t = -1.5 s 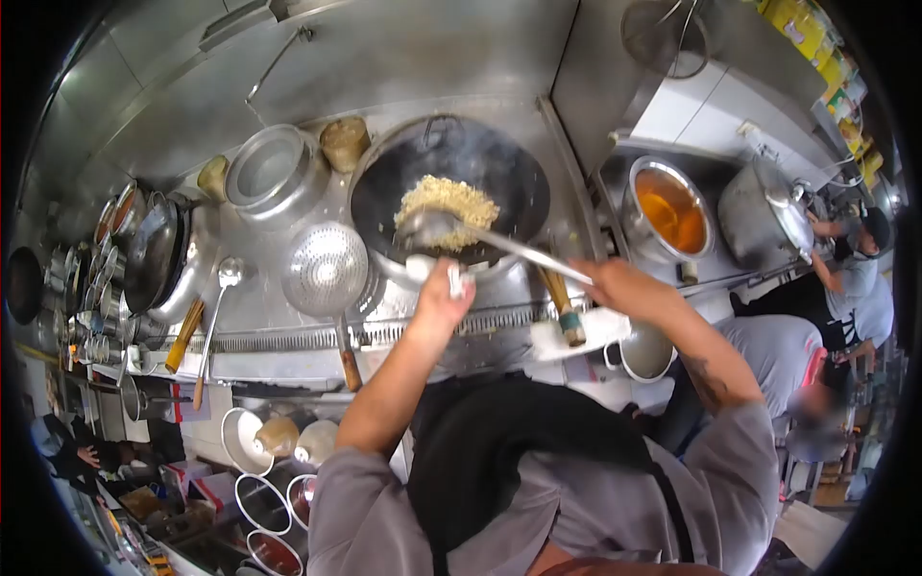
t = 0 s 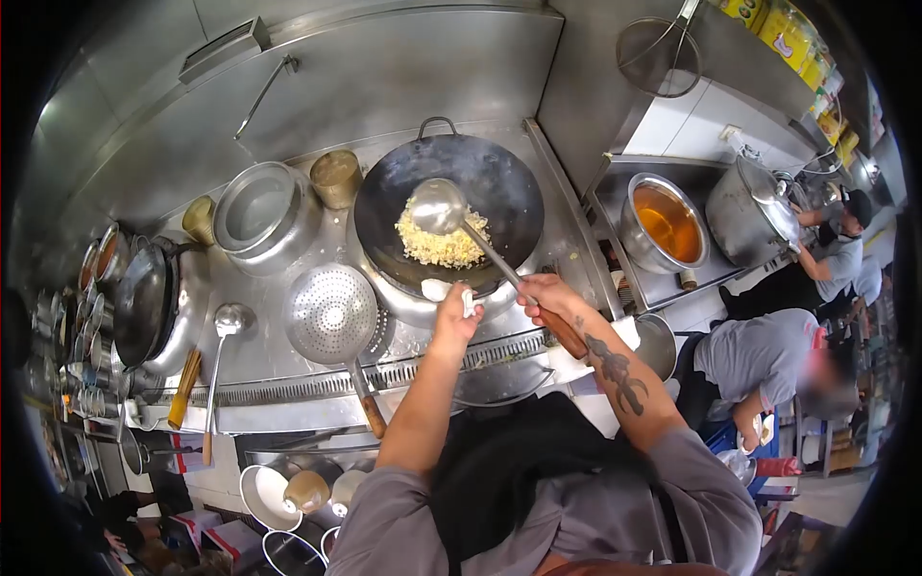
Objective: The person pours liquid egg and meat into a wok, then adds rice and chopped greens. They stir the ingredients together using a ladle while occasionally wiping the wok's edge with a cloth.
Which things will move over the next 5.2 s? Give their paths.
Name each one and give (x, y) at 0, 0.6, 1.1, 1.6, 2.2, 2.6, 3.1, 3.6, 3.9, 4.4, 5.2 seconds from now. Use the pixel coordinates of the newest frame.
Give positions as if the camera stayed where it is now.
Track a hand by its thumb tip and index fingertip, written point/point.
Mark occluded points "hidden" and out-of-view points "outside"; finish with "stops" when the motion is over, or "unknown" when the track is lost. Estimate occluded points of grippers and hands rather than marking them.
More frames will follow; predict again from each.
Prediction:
black wok: (449, 213) (450, 213) (459, 235) (464, 236) (461, 236) (456, 238) (464, 238) (503, 276) (560, 286) (667, 400) (704, 415)
long steel ladle with wooden grip: (493, 259) (474, 261) (513, 289) (542, 245) (548, 255) (546, 261) (593, 226) (580, 351) (653, 381) (718, 509) (762, 480)
white cloth: (449, 294) (450, 294) (458, 316) (472, 333) (473, 327) (464, 341) (462, 356) (471, 386) (516, 415) (626, 481) (659, 485)
left hand: (465, 284)/(465, 286) (466, 280)/(466, 283) (475, 314)/(476, 319) (490, 336)/(489, 336) (489, 327)/(489, 328) (478, 334)/(480, 339) (487, 353)/(485, 353) (496, 386)/(494, 388) (542, 422)/(545, 419) (637, 490)/(634, 490) (670, 496)/(669, 498)
right hand: (528, 277)/(516, 278) (530, 302)/(521, 283) (615, 330)/(602, 302) (625, 284)/(614, 263) (637, 290)/(626, 270) (617, 303)/(606, 276) (612, 292)/(616, 266) (603, 380)/(591, 373) (661, 438)/(655, 425) (706, 542)/(705, 528) (725, 555)/(750, 530)

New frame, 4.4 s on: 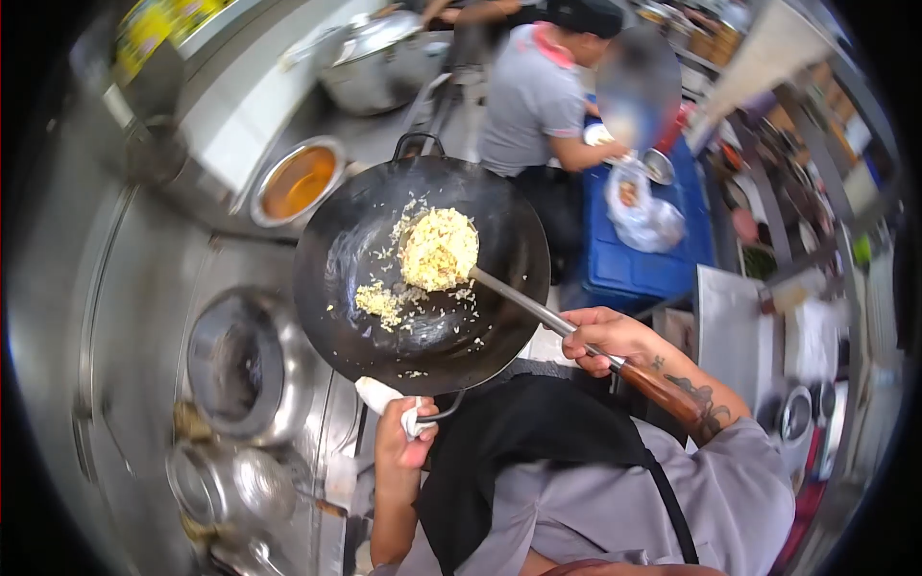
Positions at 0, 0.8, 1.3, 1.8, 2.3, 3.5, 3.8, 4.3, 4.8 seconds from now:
black wok: (422, 275) (453, 243) (282, 326) (231, 371) stops
long steel ladle with wooden grip: (530, 307) (529, 226) (309, 318) (208, 371) (222, 350) (195, 382) (209, 400) (216, 392) (222, 390)
white cloth: (393, 405) (415, 379) (308, 444) (254, 422) (295, 459) (334, 470) stops
small steel bowl for chopped greens: hidden hidden hidden hidden hidden (768, 475) (768, 475) (763, 456) (747, 428)
left hand: (409, 401)/(414, 400) (433, 375)/(442, 374) (311, 430)/(312, 425) (251, 405)/(252, 407) (279, 444)/(284, 450) (679, 481)/(688, 482) (750, 472)/(766, 465) (756, 445)/(755, 439) (760, 404)/(754, 407)
right hand: (571, 344)/(552, 332) (626, 320)/(609, 269) (409, 309)/(365, 294) (271, 362)/(255, 348) (262, 336)/(254, 327) (217, 378)/(222, 371) (229, 404)/(229, 391) (237, 398)/(240, 390) (254, 373)/(256, 377)

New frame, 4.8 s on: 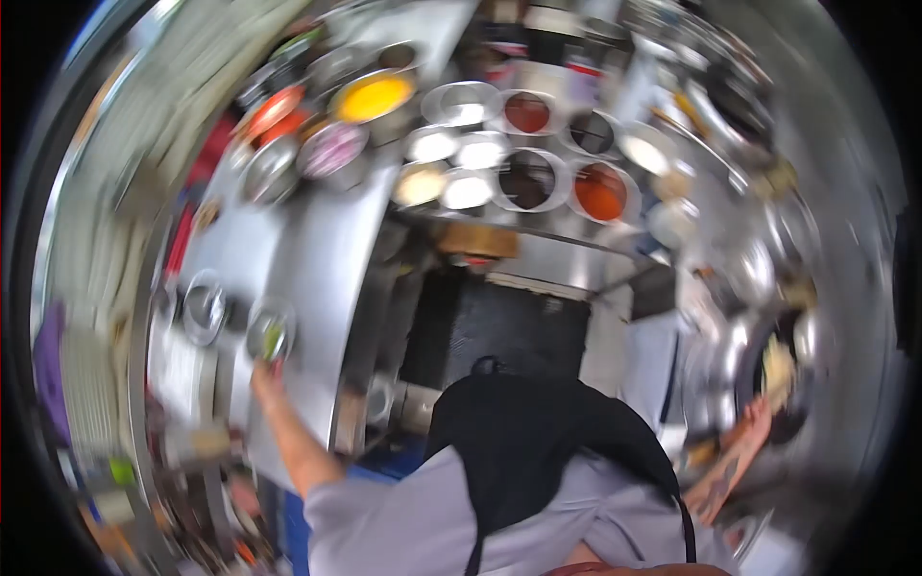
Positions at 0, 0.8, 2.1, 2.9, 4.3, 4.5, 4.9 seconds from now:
long steel ladle with wooden grip: (789, 377) (786, 456) (778, 424) (781, 398) (784, 427) (785, 424) (798, 421)
small steel bowl for chopped greens: (269, 333) (795, 221) (799, 311) (312, 250) hidden hidden hidden
left hand: (255, 357)/(261, 352) (775, 231)/(769, 222) (777, 308)/(774, 306) (313, 286)/(319, 285) (711, 347)/(732, 324) (706, 337)/(728, 316) (734, 327)/(737, 323)
right hand: (762, 401)/(760, 398) (756, 479)/(754, 479) (749, 455)/(757, 452) (743, 428)/(743, 430) (753, 468)/(762, 464) (755, 461)/(762, 460) (774, 435)/(777, 439)

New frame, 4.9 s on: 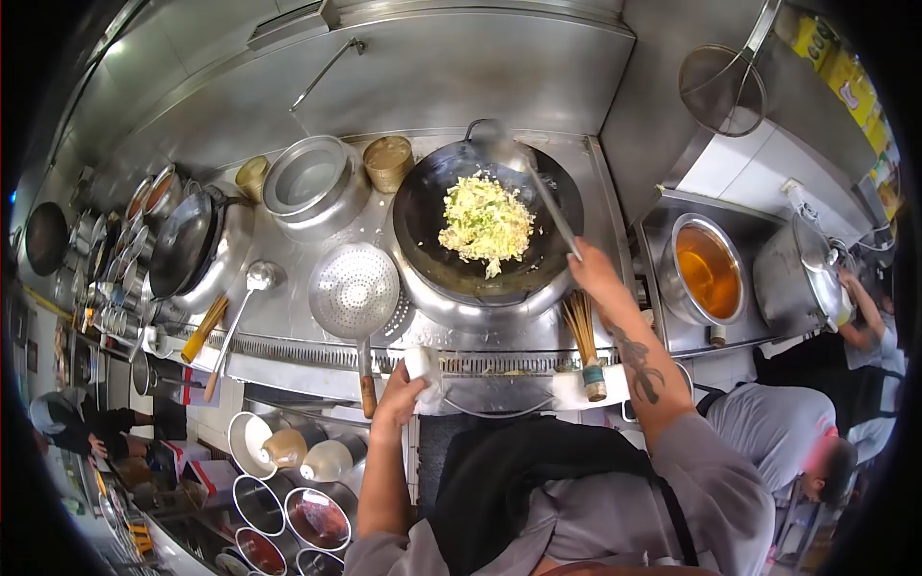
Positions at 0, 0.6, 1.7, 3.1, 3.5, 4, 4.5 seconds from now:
black wok: (487, 219) (487, 215) (495, 267) (486, 221) (492, 240) (493, 240) (490, 255)
long steel ladle with wooden grip: (549, 206) (502, 235) (573, 255) (548, 265) (549, 312) (559, 266) (558, 267)
white cloth: (422, 374) (483, 300) (482, 390) (466, 300) (475, 336) (474, 329) (472, 372)
left hand: (427, 378)/(421, 357) (476, 282)/(499, 286) (507, 369)/(510, 370) (488, 300)/(488, 302) (497, 326)/(498, 330) (496, 330)/(496, 332) (493, 354)/(493, 358)
right hand: (568, 257)/(571, 243) (533, 277)/(534, 277) (637, 308)/(634, 288) (600, 311)/(598, 297) (639, 355)/(627, 327) (633, 320)/(629, 302) (620, 315)/(615, 297)

